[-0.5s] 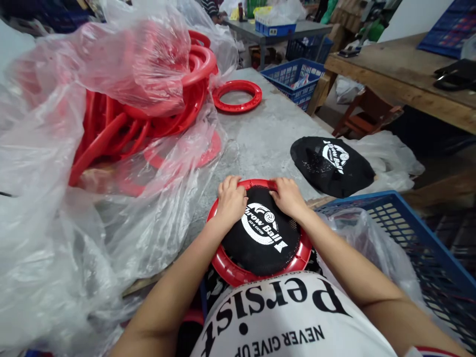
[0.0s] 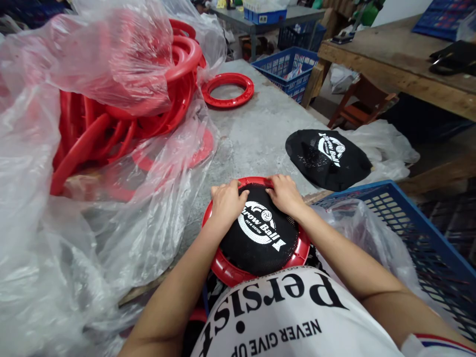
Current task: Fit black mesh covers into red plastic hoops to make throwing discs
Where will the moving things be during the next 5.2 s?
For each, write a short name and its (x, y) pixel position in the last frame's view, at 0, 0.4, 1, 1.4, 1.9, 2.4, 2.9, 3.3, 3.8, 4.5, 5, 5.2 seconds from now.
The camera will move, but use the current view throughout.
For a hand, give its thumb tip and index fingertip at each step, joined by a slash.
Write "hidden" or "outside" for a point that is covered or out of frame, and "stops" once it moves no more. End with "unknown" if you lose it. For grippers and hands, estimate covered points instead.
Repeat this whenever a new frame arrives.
left hand: (246, 191)/(240, 186) (240, 186)/(241, 189) (237, 184)/(239, 188) (236, 184)/(238, 187) (235, 184)/(237, 188) (227, 184)/(234, 183) (244, 191)/(244, 188) (247, 195)/(248, 190) (249, 194)/(246, 191) (245, 181)/(246, 184) stops
right hand: (268, 189)/(267, 180) (268, 188)/(266, 181) (247, 183)/(248, 187) (246, 182)/(248, 186) (247, 181)/(248, 186) (256, 184)/(255, 183) (254, 183)/(254, 185) (253, 184)/(254, 185) (253, 183)/(254, 185) (254, 179)/(255, 181) stops

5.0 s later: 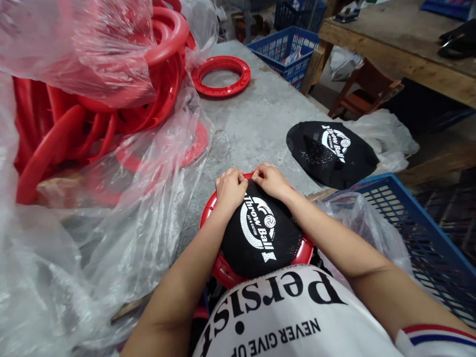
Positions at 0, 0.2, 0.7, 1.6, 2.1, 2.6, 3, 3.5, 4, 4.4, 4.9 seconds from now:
left hand: (243, 180)/(244, 184) (242, 180)/(244, 183) (246, 186)/(245, 188) (235, 182)/(239, 185) (234, 182)/(238, 185) (230, 180)/(238, 176) (241, 189)/(243, 190) (249, 194)/(253, 193) (252, 194)/(257, 193) (252, 193)/(254, 190) (251, 184)/(253, 186)
right hand: (254, 177)/(255, 180) (254, 176)/(254, 180) (254, 177)/(253, 180) (244, 181)/(247, 184) (244, 180)/(247, 184) (247, 186)/(246, 183) (266, 185)/(263, 181) (270, 190)/(268, 185) (270, 190)/(268, 186) (270, 190)/(268, 186) (267, 183)/(264, 177)

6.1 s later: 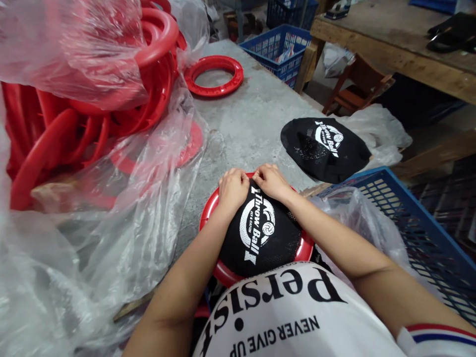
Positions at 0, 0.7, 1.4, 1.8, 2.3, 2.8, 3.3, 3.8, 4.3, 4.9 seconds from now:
left hand: (244, 177)/(247, 181) (243, 177)/(247, 181) (227, 184)/(233, 184) (237, 182)/(240, 180) (253, 181)/(252, 185) (247, 176)/(250, 180) (255, 178)/(258, 177) (263, 176)/(263, 181) stops
right hand: (254, 175)/(255, 181) (257, 175)/(256, 180) (266, 177)/(258, 172) (273, 181)/(266, 176) (283, 182)/(274, 178) (276, 176)/(271, 176) (273, 177)/(274, 181) stops

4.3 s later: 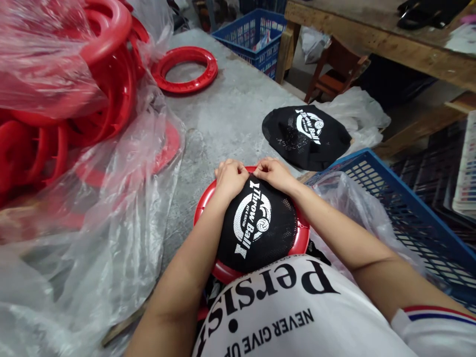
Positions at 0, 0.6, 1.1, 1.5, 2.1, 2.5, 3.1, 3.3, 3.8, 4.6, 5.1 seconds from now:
red hoop with black mesh cover: (252, 223) (250, 223) (252, 223) (251, 224) (250, 222) (250, 223) (250, 223) (250, 224) (251, 228) (251, 234) (244, 228)
left hand: (243, 171)/(246, 176) (243, 171)/(246, 175) (232, 173)/(243, 173) (239, 177)/(240, 179) (233, 175)/(235, 177) (232, 175)/(235, 177) (231, 174)/(233, 176) (232, 174)/(233, 176) (223, 167)/(229, 167) (229, 179)/(229, 180) (420, 293)/(422, 259)
right hand: (255, 173)/(259, 177) (256, 171)/(258, 175) (257, 168)/(256, 171) (246, 168)/(247, 173) (245, 174)/(245, 176) (244, 172)/(247, 176) (244, 172)/(247, 175) (246, 171)/(247, 175) (245, 169)/(245, 172) stops

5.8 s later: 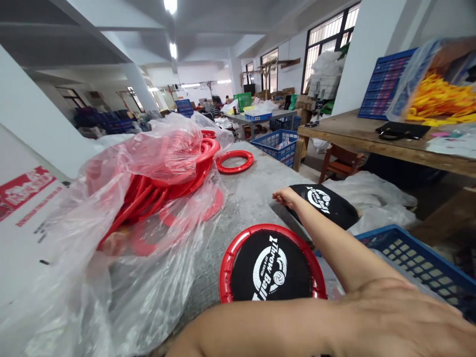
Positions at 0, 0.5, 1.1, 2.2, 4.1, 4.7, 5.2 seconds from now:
left hand: outside outside outside outside outside (257, 229)/(259, 228) (255, 231)/(255, 233)
right hand: (274, 195)/(275, 196) (279, 193)/(282, 194) (275, 197)/(278, 197) (276, 199)/(278, 199) (269, 201)/(272, 200) (265, 213)/(267, 215) (258, 227)/(265, 231)

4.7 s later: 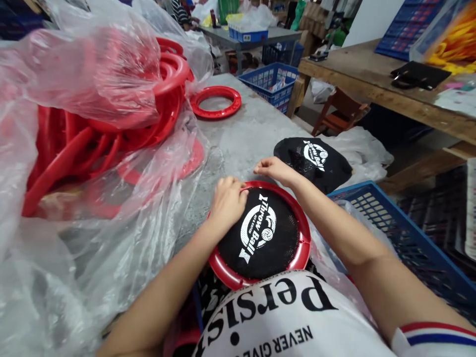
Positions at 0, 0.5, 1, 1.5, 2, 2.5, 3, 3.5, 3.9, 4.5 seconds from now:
right hand: (254, 170)/(256, 172) (245, 185)/(252, 189) (247, 186)/(249, 188) (244, 186)/(246, 188) (244, 186)/(246, 188) (244, 186)/(245, 187) (246, 183)/(246, 185) (254, 185)/(254, 185) stops

